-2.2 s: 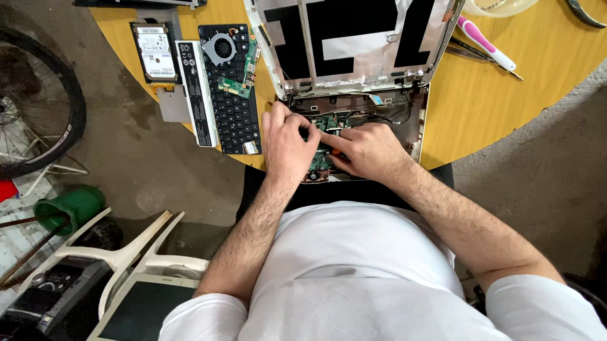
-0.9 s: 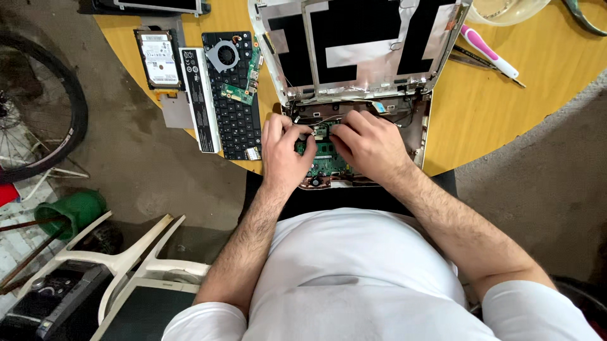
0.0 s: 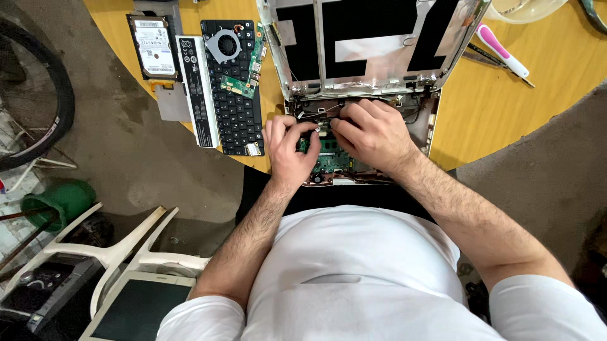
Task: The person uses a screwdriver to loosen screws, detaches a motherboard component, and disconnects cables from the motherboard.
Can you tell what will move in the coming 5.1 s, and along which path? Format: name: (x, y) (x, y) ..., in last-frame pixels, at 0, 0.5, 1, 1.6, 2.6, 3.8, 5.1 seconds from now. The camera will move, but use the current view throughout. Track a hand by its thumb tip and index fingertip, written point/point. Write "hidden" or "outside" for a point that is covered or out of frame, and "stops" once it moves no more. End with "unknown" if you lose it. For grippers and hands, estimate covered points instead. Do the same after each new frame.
left hand: (314, 132)/(314, 129) (314, 133)/(313, 131) (313, 134)/(315, 130) (313, 133)/(316, 131) (314, 129)/(315, 130) (314, 132)/(316, 130) (305, 135)/(302, 137)
right hand: (335, 124)/(340, 127) (333, 117)/(337, 124) (331, 119)/(340, 124) (332, 120)/(337, 125) (336, 133)/(338, 137) (336, 134)/(337, 140) (340, 140)/(337, 140)

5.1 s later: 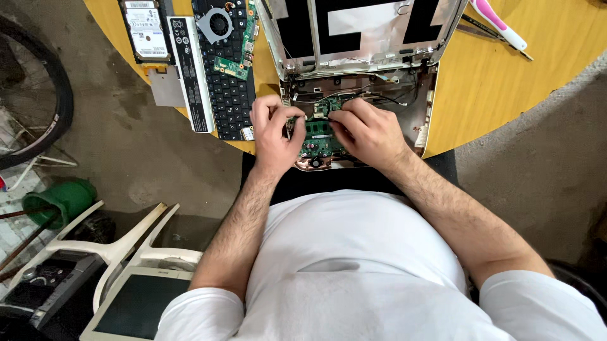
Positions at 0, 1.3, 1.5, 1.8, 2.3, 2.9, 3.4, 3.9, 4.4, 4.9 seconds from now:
left hand: (301, 114)/(298, 117) (342, 108)/(349, 98) (341, 111)/(346, 101) (342, 111)/(343, 104) (347, 107)/(340, 107) stops
right hand: (336, 119)/(334, 118) (369, 117)/(366, 111) (371, 118)/(368, 112) (371, 113)/(365, 108) (368, 109)/(365, 108) stops

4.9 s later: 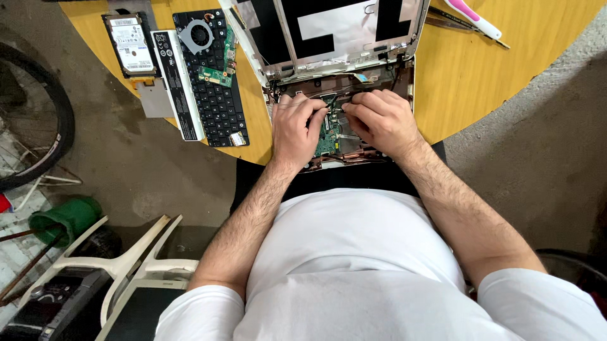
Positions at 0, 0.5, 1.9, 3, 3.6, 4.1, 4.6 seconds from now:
left hand: (327, 108)/(325, 110) (327, 107)/(325, 109) (317, 107)/(323, 104) (319, 116)/(319, 114) (312, 114)/(310, 113) (315, 114)/(314, 111) (320, 113)/(325, 106)
right hand: (348, 108)/(346, 110) (349, 108)/(348, 111) (348, 120)/(348, 114) (339, 134)/(338, 120) (338, 137)/(329, 116) (338, 137)/(331, 119) (338, 130)/(341, 120)

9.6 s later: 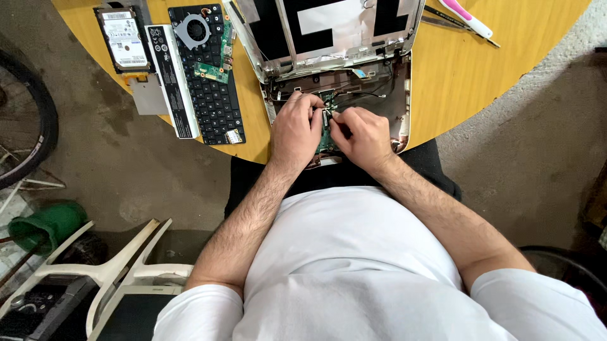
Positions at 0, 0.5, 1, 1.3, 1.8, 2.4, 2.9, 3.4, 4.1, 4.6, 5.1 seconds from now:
left hand: (318, 112)/(319, 106) (325, 108)/(327, 104) (327, 105)/(327, 104) (326, 105)/(327, 105) (329, 105)/(325, 104) (327, 105)/(326, 104) (329, 104)/(327, 104) (328, 105)/(327, 105) (324, 108)/(324, 98) (325, 114)/(328, 110) (324, 109)/(322, 108)
right hand: (334, 119)/(340, 122) (348, 128)/(342, 114) (342, 128)/(340, 121) (342, 128)/(342, 123) (343, 128)/(343, 122) (344, 128)/(344, 125) (344, 129)/(343, 122) (343, 128)/(343, 123) (344, 129)/(342, 122) (345, 121)/(338, 105) (345, 115)/(338, 113)

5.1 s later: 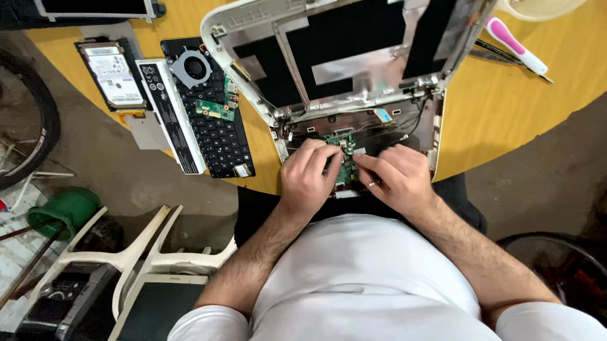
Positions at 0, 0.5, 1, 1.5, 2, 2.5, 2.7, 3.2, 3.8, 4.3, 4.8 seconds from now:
small screwdriver with orange and black handle: (377, 183) (385, 186) (379, 172) (379, 172) (385, 174) (376, 171) (371, 166) (376, 155) (386, 150) (373, 176) (383, 181)
left hand: (340, 149)/(338, 150) (343, 147)/(342, 146) (337, 146)/(345, 140) (342, 146)/(346, 143) (335, 147)/(335, 142) (312, 174)/(308, 166) (311, 186)/(308, 179) (313, 191)/(311, 187) (316, 196)/(312, 192) (315, 199)/(313, 197) (347, 192)/(337, 189)
right hand: (363, 159)/(356, 158) (364, 164)/(359, 162) (371, 157)/(367, 155) (371, 155)/(367, 155) (370, 162)/(365, 155) (368, 167)/(362, 157) (363, 163)/(362, 158) (366, 156)/(367, 152) (385, 155)/(393, 152) (367, 180)/(363, 168) (381, 188)/(372, 164)

